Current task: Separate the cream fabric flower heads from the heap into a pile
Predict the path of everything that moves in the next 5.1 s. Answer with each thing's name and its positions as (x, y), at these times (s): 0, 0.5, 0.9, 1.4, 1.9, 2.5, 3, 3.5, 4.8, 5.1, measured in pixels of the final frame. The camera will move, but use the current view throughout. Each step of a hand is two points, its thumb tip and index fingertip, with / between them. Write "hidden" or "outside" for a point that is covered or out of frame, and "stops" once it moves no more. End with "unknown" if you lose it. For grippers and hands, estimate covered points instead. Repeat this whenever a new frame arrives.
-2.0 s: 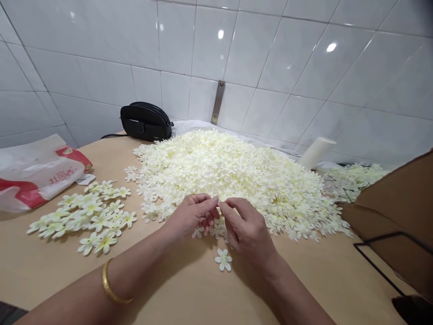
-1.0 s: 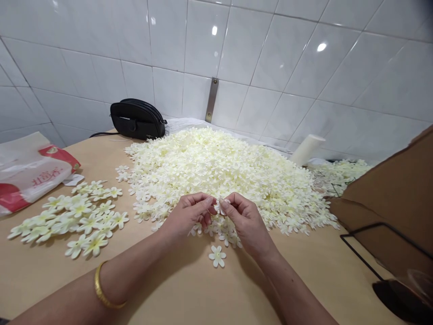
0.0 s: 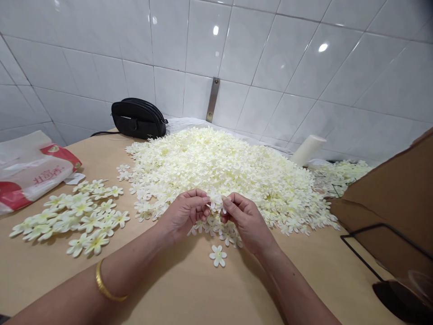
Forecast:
cream fabric flower head: (218, 255) (218, 255) (218, 255) (218, 255) (218, 255) (218, 255) (218, 255) (216, 255) (223, 204) (223, 202)
left hand: (212, 201)/(207, 199) (207, 191)/(203, 197) (206, 190)/(201, 198) (214, 198)/(210, 206) (219, 202)/(218, 206) (213, 198)/(208, 202) (205, 197)/(203, 194) (214, 207)/(212, 211) (234, 206)/(226, 216) (232, 202)/(220, 215)
right hand: (225, 199)/(227, 212) (228, 197)/(229, 208) (240, 192)/(240, 201) (224, 199)/(220, 202) (223, 200)/(229, 213) (223, 201)/(225, 210) (231, 207)/(228, 215) (223, 262)/(219, 272) (227, 215)/(222, 208) (231, 209)/(221, 207)

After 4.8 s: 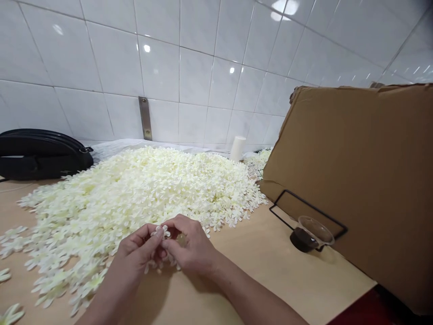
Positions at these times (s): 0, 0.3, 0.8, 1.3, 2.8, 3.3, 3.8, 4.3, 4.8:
cream fabric flower head: (162, 232) (159, 231) (157, 235) (163, 235) (168, 228) (163, 246) (161, 242) hidden hidden
cream fabric flower head: hidden hidden hidden hidden hidden hidden hidden (168, 267) (159, 240)
left hand: (169, 231)/(164, 245) (165, 228)/(158, 247) (160, 228)/(158, 247) (168, 233)/(161, 241) (164, 238)/(161, 225) (163, 235)/(158, 242) (158, 232)/(153, 238) (155, 229)/(149, 237) (158, 242)/(157, 226)
right hand: (168, 242)/(160, 237) (165, 237)/(156, 238) (157, 234)/(154, 241) (165, 228)/(167, 239) (173, 221)/(174, 234) (170, 223)/(166, 237) (168, 241)/(168, 247) (174, 258)/(176, 267) (177, 218)/(171, 216)

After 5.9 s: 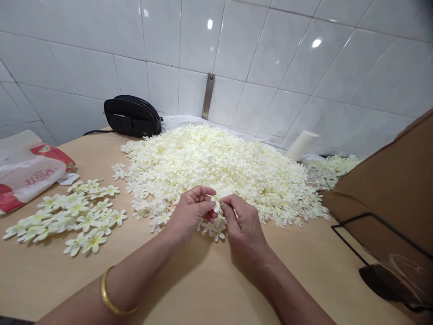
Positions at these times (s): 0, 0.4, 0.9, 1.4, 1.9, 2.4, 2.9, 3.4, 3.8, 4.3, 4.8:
cream fabric flower head: (217, 207) (216, 197) (210, 199) (209, 198) (203, 196) (209, 200) stops
left hand: (221, 203)/(216, 195) (222, 187)/(216, 185) (210, 193)/(207, 189) (208, 200)/(207, 190) (206, 197)/(205, 187) (212, 204)/(210, 189) (210, 201)/(207, 189) (208, 203)/(209, 191) (215, 201)/(214, 202) (216, 203)/(213, 199) (213, 197)/(206, 203)
right hand: (225, 204)/(221, 214) (224, 197)/(219, 203) (217, 201)/(211, 208) (221, 200)/(218, 209) (229, 196)/(221, 192) (219, 206)/(211, 211) (218, 198)/(215, 207) (213, 202)/(212, 206) (216, 198)/(217, 207) (217, 200)/(215, 209) (224, 192)/(218, 196)

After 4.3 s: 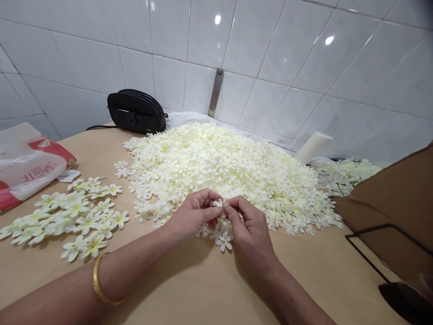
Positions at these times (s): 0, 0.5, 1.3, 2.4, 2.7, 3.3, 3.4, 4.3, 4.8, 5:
left hand: (227, 210)/(222, 204) (223, 202)/(215, 208) (223, 197)/(218, 217) (227, 207)/(217, 213) (225, 206)/(216, 210) (230, 210)/(219, 217) (227, 206)/(217, 214) (228, 207)/(219, 216) (227, 207)/(218, 213) (225, 205)/(218, 211)
right hand: (228, 206)/(224, 215) (235, 197)/(228, 200) (232, 197)/(219, 200) (228, 206)/(225, 205) (240, 197)/(239, 200) (244, 192)/(240, 192) (249, 190)/(244, 190) (238, 195)/(237, 203) (250, 190)/(244, 188) (239, 195)/(231, 197)

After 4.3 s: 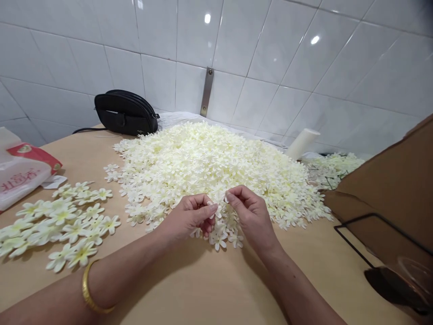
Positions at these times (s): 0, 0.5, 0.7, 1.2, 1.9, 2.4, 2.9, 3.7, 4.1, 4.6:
left hand: (220, 206)/(212, 215) (219, 206)/(211, 213) (218, 205)/(211, 211) (217, 199)/(209, 211) (217, 208)/(211, 203) (215, 201)/(207, 207) (213, 197)/(213, 208) (214, 199)/(214, 211) (218, 210)/(215, 212) (217, 206)/(209, 211)
right hand: (230, 194)/(229, 201) (242, 189)/(236, 187) (231, 193)/(224, 196) (217, 205)/(213, 207) (218, 206)/(215, 208) (223, 201)/(220, 200) (221, 207)/(212, 212) (220, 210)/(211, 215) (223, 208)/(216, 217) (220, 205)/(216, 212)

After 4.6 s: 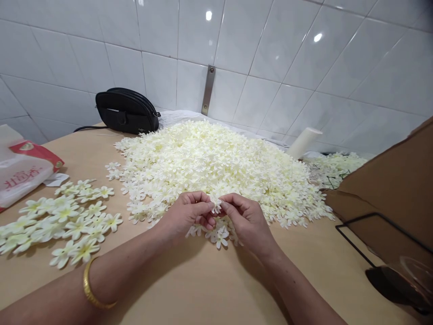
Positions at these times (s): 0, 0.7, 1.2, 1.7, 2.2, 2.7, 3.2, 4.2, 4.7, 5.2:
cream fabric flower head: hidden hidden hidden hidden hidden hidden (203, 210) (238, 194) (231, 199) (227, 198)
left hand: (219, 204)/(211, 209) (219, 203)/(214, 206) (220, 203)/(215, 211) (215, 201)/(208, 209) (209, 192)/(202, 200) (202, 183)/(194, 184) (202, 178)/(212, 191) (242, 198)/(235, 203) (237, 200)/(231, 206) (230, 198)/(227, 212)
right hand: (222, 204)/(217, 210) (228, 202)/(217, 204) (225, 205)/(213, 207) (233, 197)/(224, 200) (240, 191)/(232, 185) (233, 196)/(225, 191) (211, 214)/(202, 200) (246, 194)/(237, 184) (240, 197)/(236, 206) (233, 198)/(232, 203)

